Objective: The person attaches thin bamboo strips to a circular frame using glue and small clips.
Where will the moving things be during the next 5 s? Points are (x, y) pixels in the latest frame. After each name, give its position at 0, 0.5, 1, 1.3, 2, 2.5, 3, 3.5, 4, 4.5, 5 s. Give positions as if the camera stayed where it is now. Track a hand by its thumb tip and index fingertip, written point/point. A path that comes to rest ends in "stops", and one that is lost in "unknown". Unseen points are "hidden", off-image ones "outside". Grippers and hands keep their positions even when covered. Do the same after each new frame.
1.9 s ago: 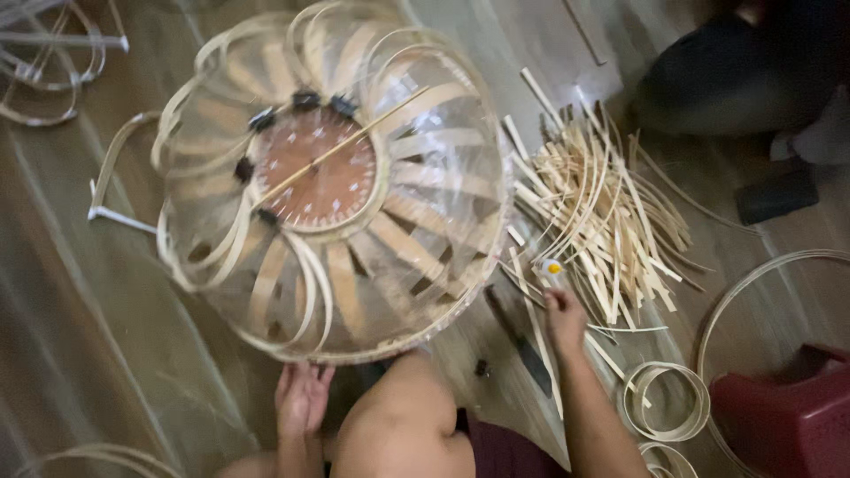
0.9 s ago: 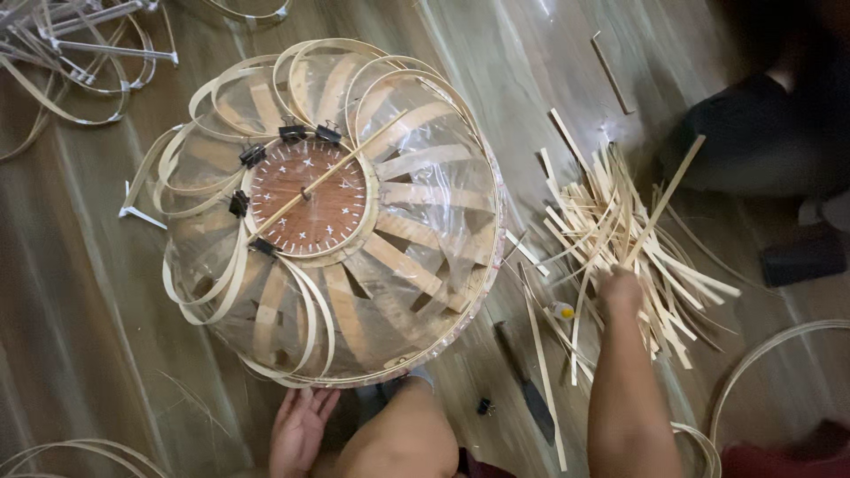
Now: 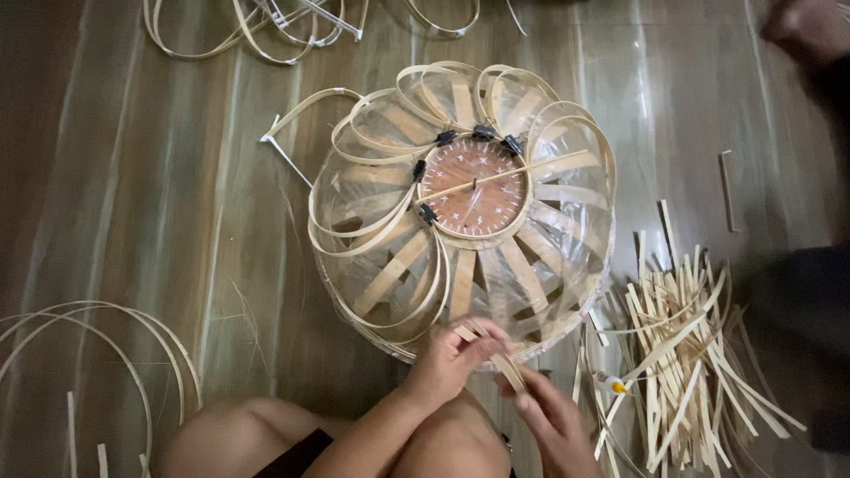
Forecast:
glue bottle with yellow nozzle: (610, 384) (610, 384) (610, 384) (610, 384) (610, 384) (610, 384) (610, 384) (610, 384) (619, 361) (628, 337) (608, 277)
bunch of thin bamboo strips: (502, 364) (516, 283) (535, 247) (536, 244) (538, 282) (528, 271) (526, 281) (549, 319) (553, 288) (552, 296) (556, 277)
left hand: (495, 339)/(502, 336) (470, 297)/(457, 260) (505, 294)/(499, 241) (507, 289)/(509, 242) (511, 289)/(512, 244) (509, 292)/(512, 244) (499, 301)/(505, 253) (488, 318)/(496, 269) (498, 295)/(505, 247) (495, 298)/(505, 253) (509, 284)/(516, 238)
right hand: (522, 400)/(517, 375) (528, 310)/(530, 297) (526, 275)/(530, 263) (531, 274)/(536, 258) (553, 264)/(550, 251) (538, 257)/(530, 242) (547, 270)/(541, 251) (649, 426)/(666, 416) (587, 364)/(621, 350) (616, 332)/(623, 332) (633, 308)/(649, 272)

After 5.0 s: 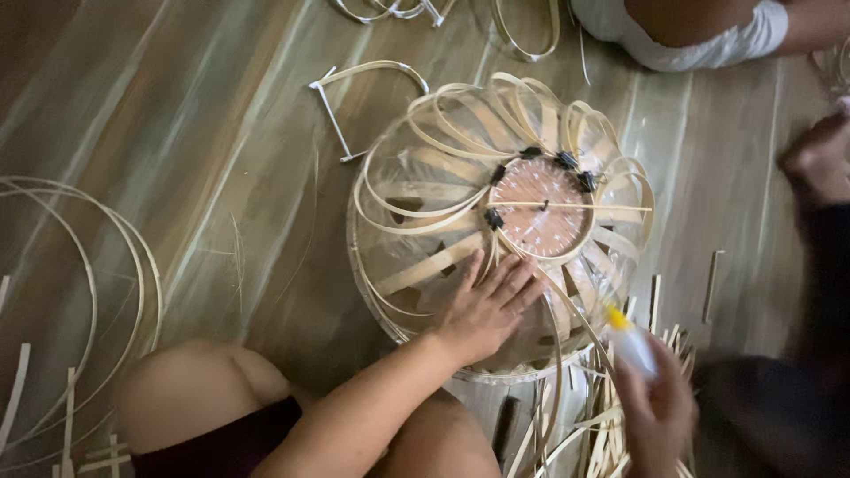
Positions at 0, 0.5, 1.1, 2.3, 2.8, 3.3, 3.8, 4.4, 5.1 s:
glue bottle with yellow nozzle: (630, 343) (549, 287) (552, 291) (619, 443) (560, 426) stops
black binder clip: (463, 468) (463, 468) (463, 468) (463, 468) (463, 468) (492, 385) (535, 257) (504, 243) (514, 243)
bunch of thin bamboo strips: (568, 325) (561, 368) (560, 376) (558, 364) (559, 379) (560, 350) (559, 345) (564, 337) (561, 321)
left hand: (519, 317)/(545, 278) (534, 323)/(546, 282) (532, 331)/(547, 289) (495, 340)/(523, 302) (482, 342)/(512, 305) (502, 326)/(529, 291) (525, 321)/(547, 283) (533, 322)/(554, 287) (538, 325)/(557, 282)
right hand: (626, 374)/(648, 346) (557, 304)/(578, 278) (561, 305)/(584, 283) (604, 441)/(613, 435) (517, 466)/(537, 466) (577, 476)/(576, 476) (561, 261)/(559, 258) (523, 236)/(523, 232) (567, 352)/(586, 322)

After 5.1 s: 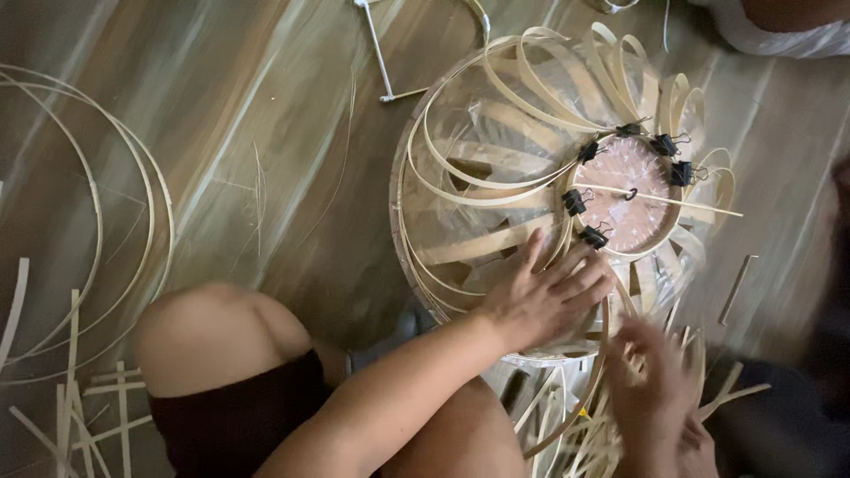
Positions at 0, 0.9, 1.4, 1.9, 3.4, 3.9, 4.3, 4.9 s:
bunch of thin bamboo strips: (608, 319) (611, 307) (611, 307) (611, 307) (598, 335) (582, 345) (580, 346) (580, 330)
left hand: (577, 317)/(611, 279) (405, 283)/(390, 267) (433, 294)/(421, 278) (431, 289)/(421, 275) (431, 324)/(427, 299) (437, 321)/(430, 294) (445, 316)/(438, 295) (447, 301)/(442, 295)
right hand: (603, 348)/(631, 323) (481, 354)/(463, 327) (483, 350)/(458, 320) (462, 348)/(445, 310) (481, 368)/(476, 339) (472, 361)/(465, 330) (476, 365)/(467, 332) (490, 376)/(480, 348)

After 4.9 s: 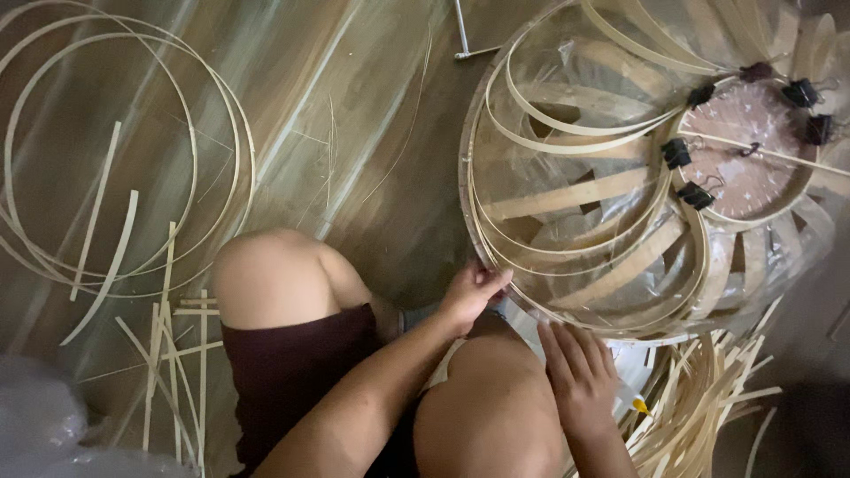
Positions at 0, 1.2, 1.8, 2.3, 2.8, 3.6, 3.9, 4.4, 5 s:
round bamboo frame on plastic-covered mold: (664, 159) (648, 169) (644, 181) (634, 188) (626, 179) stops
bunch of thin bamboo strips: (677, 299) (502, 252) stops
bunch of thin bamboo strips: hidden hidden hidden hidden (645, 439) (635, 477) outside (583, 387) (590, 406)
left hand: (509, 271)/(503, 266) (471, 233)/(462, 218) (430, 180)/(423, 154) (403, 156)/(411, 150) (372, 251)/(384, 243) (323, 218)/(324, 206) (390, 248)/(396, 233) (614, 376)/(622, 364) (599, 336)/(603, 327)
right hand: (551, 351)/(544, 319) (653, 320)/(676, 313) (539, 325)/(579, 325) (527, 334)/(551, 322) (634, 448)/(635, 446) outside outside (568, 445)/(561, 433) outside

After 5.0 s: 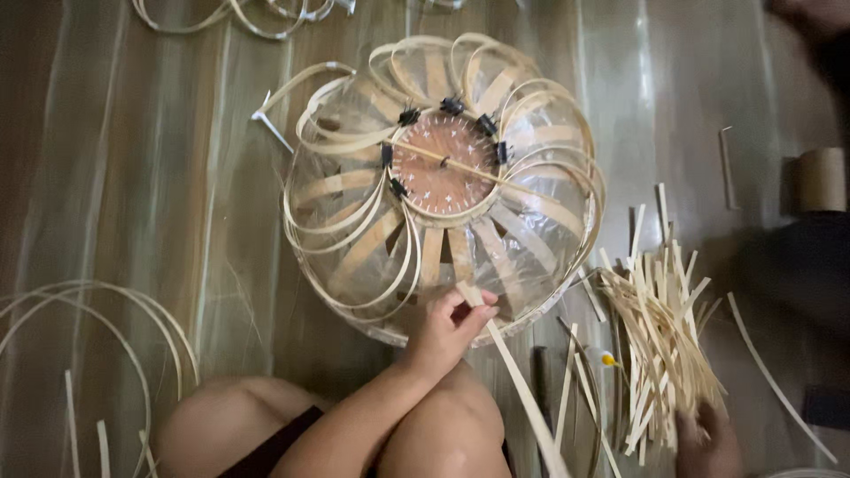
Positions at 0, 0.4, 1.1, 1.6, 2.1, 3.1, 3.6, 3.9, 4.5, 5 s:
bunch of thin bamboo strips: (515, 372) (488, 295) (489, 232) (496, 237) (497, 240) (495, 244) (498, 245) (497, 246) (489, 240) (522, 277)
left hand: (489, 310)/(490, 301) (480, 297)/(481, 302) (478, 274)/(479, 234) (486, 278)/(476, 225) (488, 278)/(475, 224) (485, 280)/(479, 226) (490, 278)/(479, 224) (487, 280)/(478, 225) (477, 275)/(473, 221) (472, 270)/(471, 226)
right hand: (677, 411)/(700, 403) (494, 321)/(490, 304) (514, 260)/(516, 248) (511, 256)/(514, 246) (515, 263)/(516, 250) (505, 238)/(498, 221) (504, 234)/(495, 215) (504, 236)/(495, 217) (499, 235)/(490, 212) (624, 288)/(629, 269)

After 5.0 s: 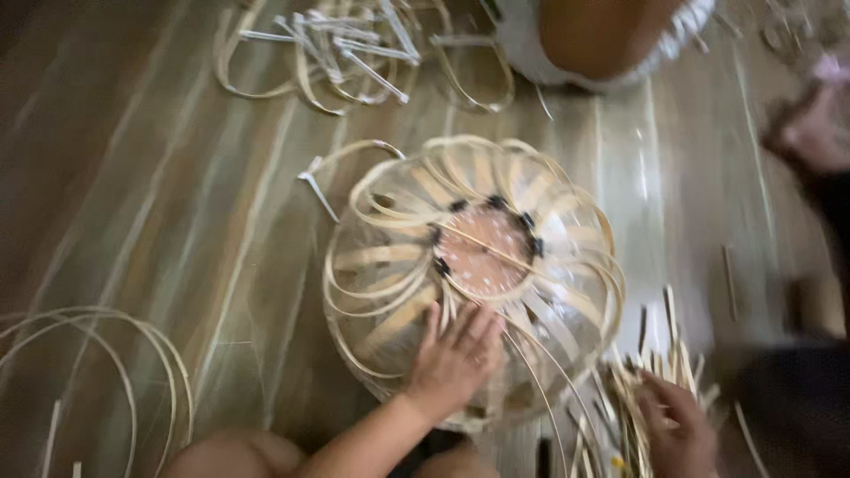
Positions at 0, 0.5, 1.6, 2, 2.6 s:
glue bottle with yellow nozzle: hidden (620, 473) (509, 320) (505, 316) (515, 321)
bunch of thin bamboo strips: (545, 374) (552, 407) (476, 283) stops
right hand: (640, 395)/(643, 376) (602, 457)/(640, 457) (503, 338)/(521, 305) (497, 332)/(515, 303) (509, 337)/(527, 308)

